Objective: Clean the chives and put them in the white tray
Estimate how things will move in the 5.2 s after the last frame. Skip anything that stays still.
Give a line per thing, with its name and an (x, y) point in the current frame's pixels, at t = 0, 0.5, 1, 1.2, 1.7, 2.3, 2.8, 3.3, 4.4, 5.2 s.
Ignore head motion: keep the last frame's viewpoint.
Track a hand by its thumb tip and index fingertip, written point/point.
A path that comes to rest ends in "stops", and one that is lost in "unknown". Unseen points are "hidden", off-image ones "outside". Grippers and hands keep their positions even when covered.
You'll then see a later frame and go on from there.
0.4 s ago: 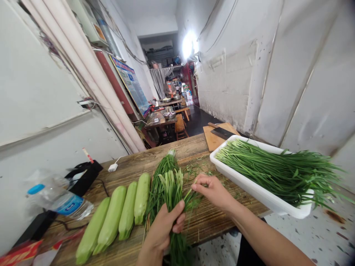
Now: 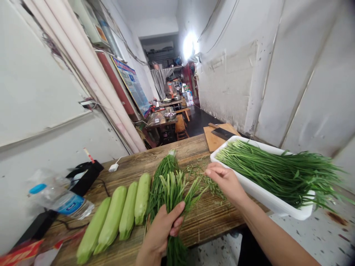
bunch of green chives: (175, 204) (178, 203) (176, 204) (177, 204) (178, 203) (178, 203) (180, 202) (183, 201) (181, 204) (186, 203)
left hand: (186, 202)/(178, 215) (191, 201)/(183, 213) (189, 203)/(181, 216) (186, 199)/(183, 214) (188, 197)/(183, 214) (187, 197)/(180, 214) (190, 197)/(183, 212) (193, 195)/(189, 208) (190, 197)/(185, 211) (195, 199)/(193, 212)
right hand: (204, 172)/(203, 176) (187, 195)/(189, 191) (196, 189)/(197, 192) (196, 184)/(196, 189) (194, 191)/(191, 192) (205, 180)/(201, 182) (210, 165)/(212, 181) (195, 178)/(199, 189) (208, 176)/(211, 187) (201, 196)/(200, 199)

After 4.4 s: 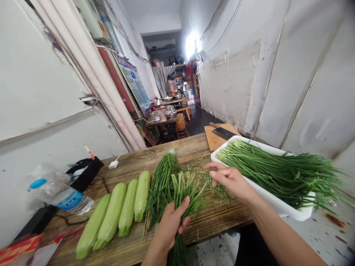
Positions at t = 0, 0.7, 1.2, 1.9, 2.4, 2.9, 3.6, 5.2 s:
left hand: (191, 196)/(186, 209) (196, 198)/(193, 211) unknown
right hand: (209, 175)/(212, 187) (202, 196)/(201, 198) (206, 184)/(201, 180) (196, 188)/(200, 194) (196, 183)/(198, 181) (201, 189)/(203, 193) (205, 179)/(208, 182) (202, 187)/(205, 194)

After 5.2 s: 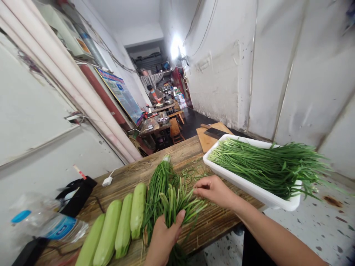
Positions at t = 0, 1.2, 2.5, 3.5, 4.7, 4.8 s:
right hand: (194, 192)/(198, 198) (197, 181)/(199, 185) (185, 202)/(190, 208) (187, 195)/(192, 194) (188, 198)/(195, 198) (189, 202)/(194, 202)

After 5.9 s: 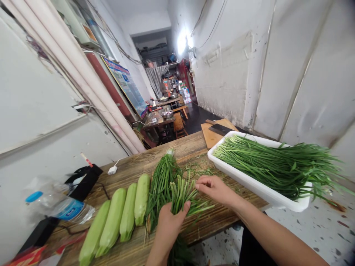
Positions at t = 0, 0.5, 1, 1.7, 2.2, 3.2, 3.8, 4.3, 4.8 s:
bunch of green chives: (180, 205) (184, 206) (184, 206) (186, 206) (184, 207) (183, 209) (184, 211) stops
left hand: (190, 200)/(190, 203) (191, 202)/(193, 206) (191, 204)/(193, 208) (193, 204)/(194, 206) (194, 202)/(194, 205) (192, 205)/(190, 208) (193, 208)/(189, 212) (195, 207)/(188, 209) (193, 209)/(185, 211)
right hand: (195, 186)/(202, 194) (203, 191)/(208, 197) (202, 179)/(210, 187) (202, 174)/(207, 180) (195, 198)/(200, 198) (193, 189)/(192, 187) (198, 171)/(201, 176) (195, 195)/(195, 195) (202, 189)/(193, 176)

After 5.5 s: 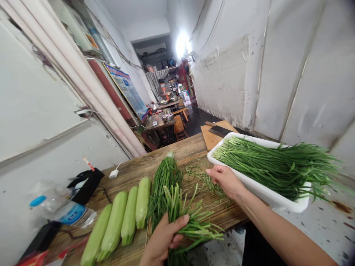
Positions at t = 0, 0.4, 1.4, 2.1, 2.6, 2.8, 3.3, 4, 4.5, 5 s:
bunch of green chives: (180, 217) (184, 216) (182, 210) (183, 212) (183, 213) (183, 213) (185, 212) (187, 209) stops
left hand: (188, 214)/(181, 216) (194, 211)/(188, 211) (191, 200)/(187, 208) (193, 203)/(186, 211) unknown
right hand: (205, 170)/(214, 177) (186, 202)/(189, 201) (190, 195)/(196, 197) (198, 190)/(203, 191) (198, 193)/(201, 199) (200, 176)/(205, 185) (199, 183)/(201, 191) (193, 186)/(199, 189) (191, 191)/(197, 191) (190, 191)/(196, 192)

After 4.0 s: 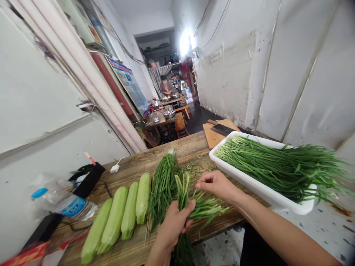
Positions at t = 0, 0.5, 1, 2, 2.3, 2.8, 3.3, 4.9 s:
right hand: (195, 184)/(201, 188) (192, 189)/(199, 189) (191, 189)/(198, 190) (202, 179)/(206, 187) (199, 187)/(201, 193) (198, 177)/(204, 185) (190, 197)/(194, 198) (200, 178)/(197, 176)

